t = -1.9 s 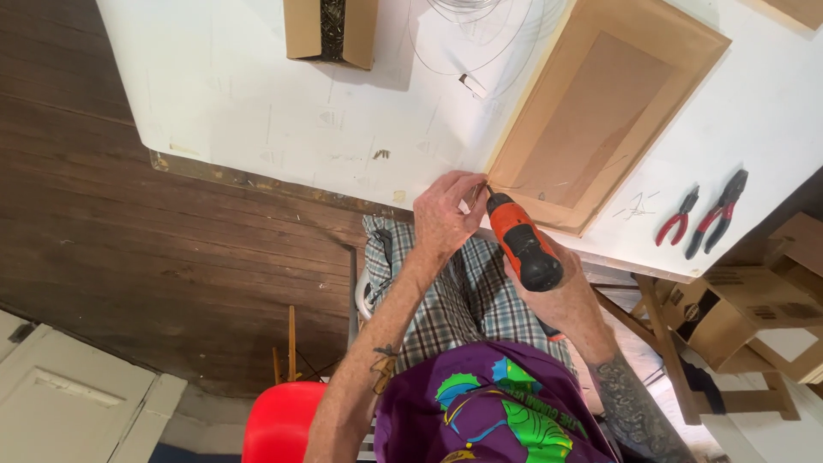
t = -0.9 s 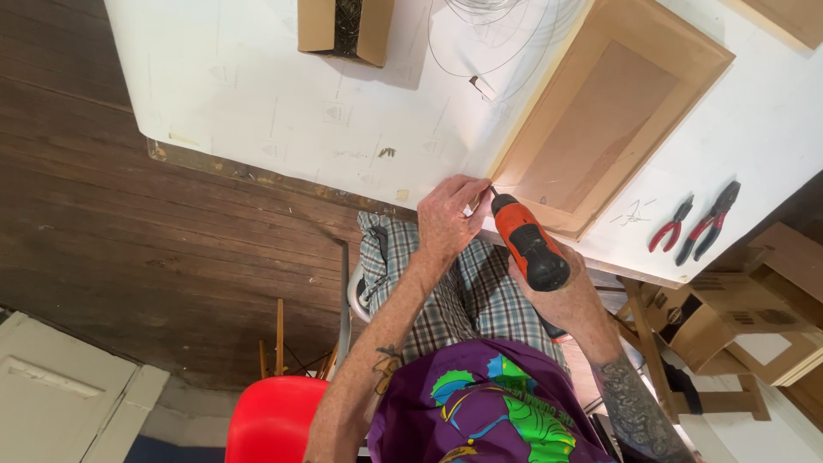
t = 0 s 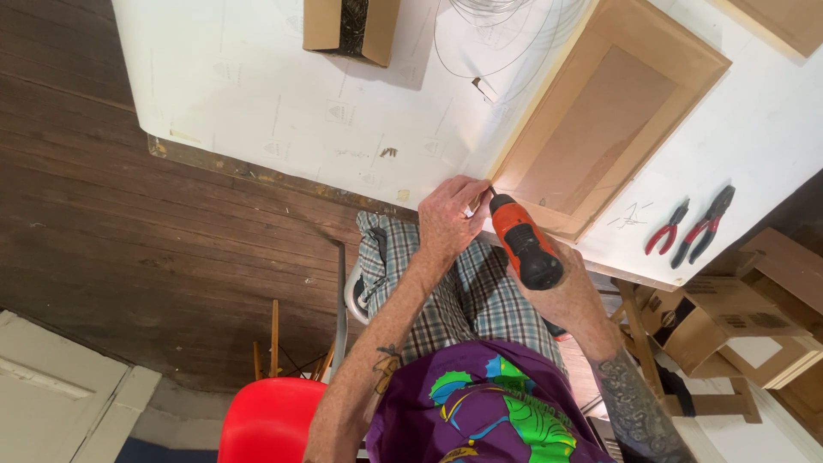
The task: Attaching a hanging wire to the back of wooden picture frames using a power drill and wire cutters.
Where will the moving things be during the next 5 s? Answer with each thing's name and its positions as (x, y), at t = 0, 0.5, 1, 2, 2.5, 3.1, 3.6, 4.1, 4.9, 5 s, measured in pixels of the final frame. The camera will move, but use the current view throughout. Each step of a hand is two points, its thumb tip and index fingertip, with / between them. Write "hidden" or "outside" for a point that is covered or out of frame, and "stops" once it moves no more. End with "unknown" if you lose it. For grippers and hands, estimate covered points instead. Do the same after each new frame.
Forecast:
orange and black cordless drill: (525, 243) (577, 274) (809, 207) (800, 198) stops
short piece of thin hanging wire: (484, 194) (482, 191) (492, 187) (446, 177) (583, 205) (640, 147) (646, 153) (640, 160) (612, 195) (613, 197)
left hand: (489, 193)/(489, 189) (491, 195)/(490, 189) (507, 190)/(502, 182) (401, 159)/(403, 162) (577, 208)/(590, 202) (633, 155)/(634, 134) (640, 162)/(643, 146) (645, 171)/(640, 148) (640, 190)/(641, 179) (640, 194)/(640, 183)
right hand: (511, 266)/(518, 259) (553, 292)/(567, 264) (804, 173)/outside (733, 211)/(792, 213) (596, 212)/(598, 198) (660, 150)/(664, 142) (667, 158)/(668, 152) (658, 161)/(662, 154) (669, 184)/(654, 184) (673, 186)/(655, 186)

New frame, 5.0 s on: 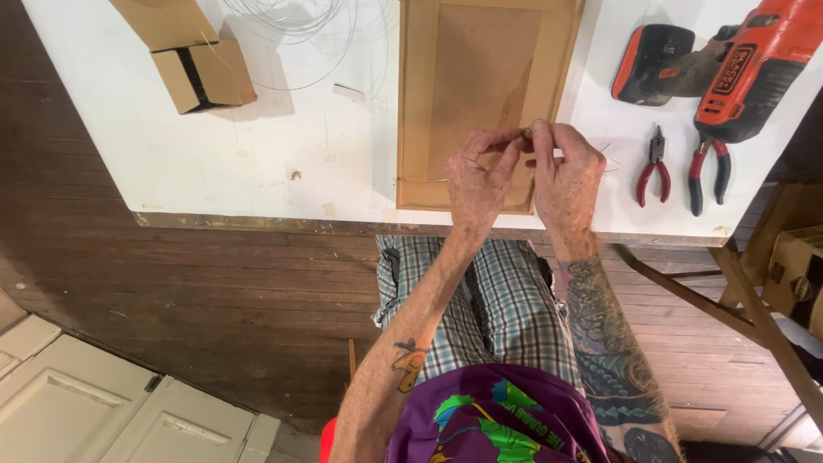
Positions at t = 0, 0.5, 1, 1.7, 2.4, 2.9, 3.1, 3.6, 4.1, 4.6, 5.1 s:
orange and black cordless drill: (724, 71) (724, 71) (724, 71) (724, 71) (724, 71) (724, 71) (724, 71) (611, 251) (558, 261) (557, 254) (545, 247)
short piece of thin hanging wire: (489, 154) (484, 169) (482, 184) stops
left hand: (523, 142)/(518, 130) (526, 165)/(526, 155) (528, 185)/(532, 178) (523, 198)/(530, 197) (528, 191)/(527, 190) (539, 187)/(532, 188) (536, 183)/(536, 188) (541, 187)/(539, 190) (538, 187)/(537, 189) (539, 186)/(539, 189) (543, 186)/(545, 189)
right hand: (537, 122)/(527, 128) (538, 152)/(534, 152) (548, 178)/(544, 178) (541, 198)/(545, 195) (545, 188)/(543, 191) (614, 149)/(659, 137) (634, 80)/(712, 65) (614, 246)/(614, 241) (542, 279)/(556, 263) (541, 280)/(555, 259) (543, 284)/(547, 260)

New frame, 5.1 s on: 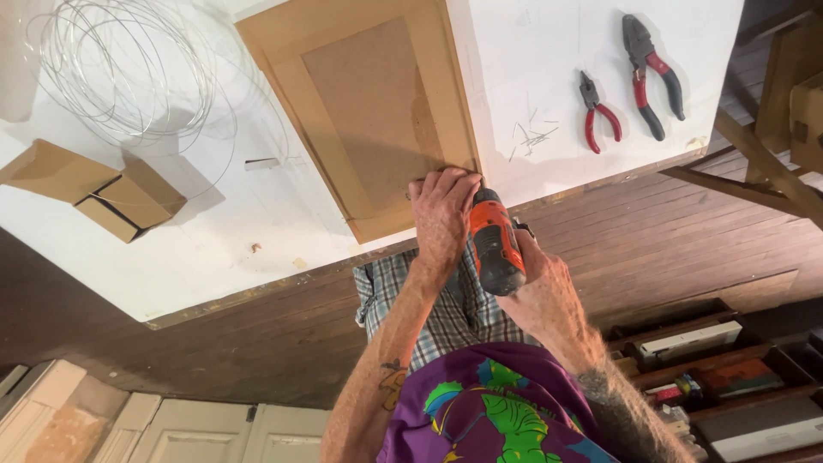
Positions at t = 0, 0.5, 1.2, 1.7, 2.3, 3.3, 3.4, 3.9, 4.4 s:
orange and black cordless drill: (495, 243) (506, 240) (516, 237) (517, 237) (518, 235) (520, 232) (521, 232) (520, 233) (568, 259)
right hand: (502, 281)/(501, 254) (509, 274)/(508, 254) (507, 263)/(506, 243) (511, 263)/(510, 244) (516, 265)/(512, 246) (516, 262)/(517, 246) (516, 260)/(517, 245) (518, 260)/(518, 242) (551, 297)/(557, 246)

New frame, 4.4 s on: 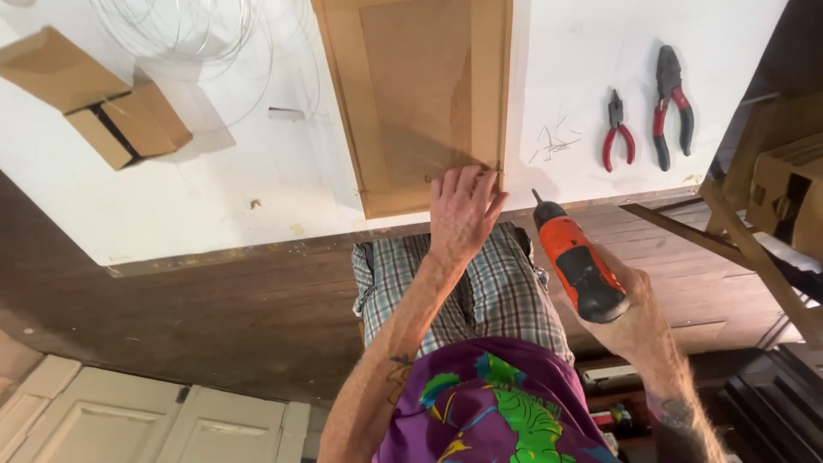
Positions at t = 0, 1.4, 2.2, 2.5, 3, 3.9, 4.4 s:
orange and black cordless drill: (579, 264) (435, 221) (431, 225) (427, 227) (427, 239) (687, 33) (690, 25)
short piece of thin hanging wire: (430, 184) (419, 192) (420, 189) (419, 190) (413, 191) (440, 184) (440, 184)
left hand: (506, 188)/(492, 176) (365, 201)/(356, 199) (369, 202)/(357, 200) (369, 203)/(357, 201) (363, 205)/(356, 202) (377, 218)/(375, 197) (368, 212)/(381, 198)
right hand: (560, 298)/(572, 249) (402, 264)/(416, 254) (397, 264)/(407, 259) (395, 269)/(401, 257) (409, 287)/(402, 260) (637, 55)/(669, 30) (635, 65)/outside

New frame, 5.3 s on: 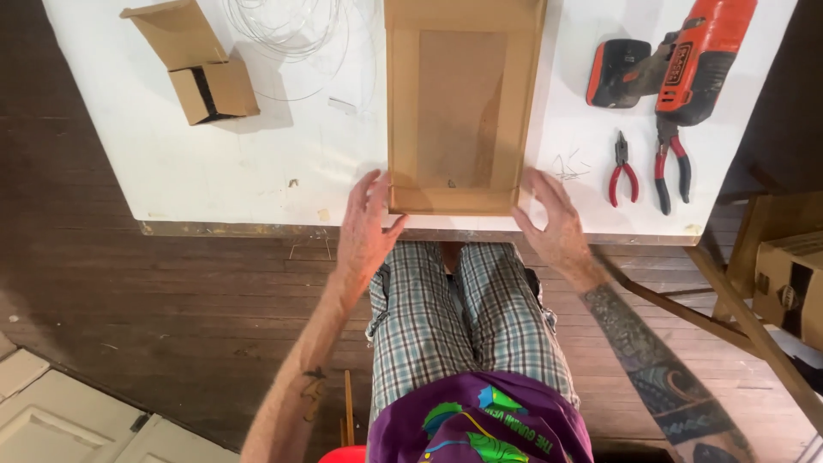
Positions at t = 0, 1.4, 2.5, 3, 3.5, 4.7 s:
wooden frame with brown backing: (459, 108) outside outside outside outside outside
left hand: (402, 214)/(393, 178) outside outside outside outside outside
right hand: (509, 212)/(523, 175) outside outside outside outside outside

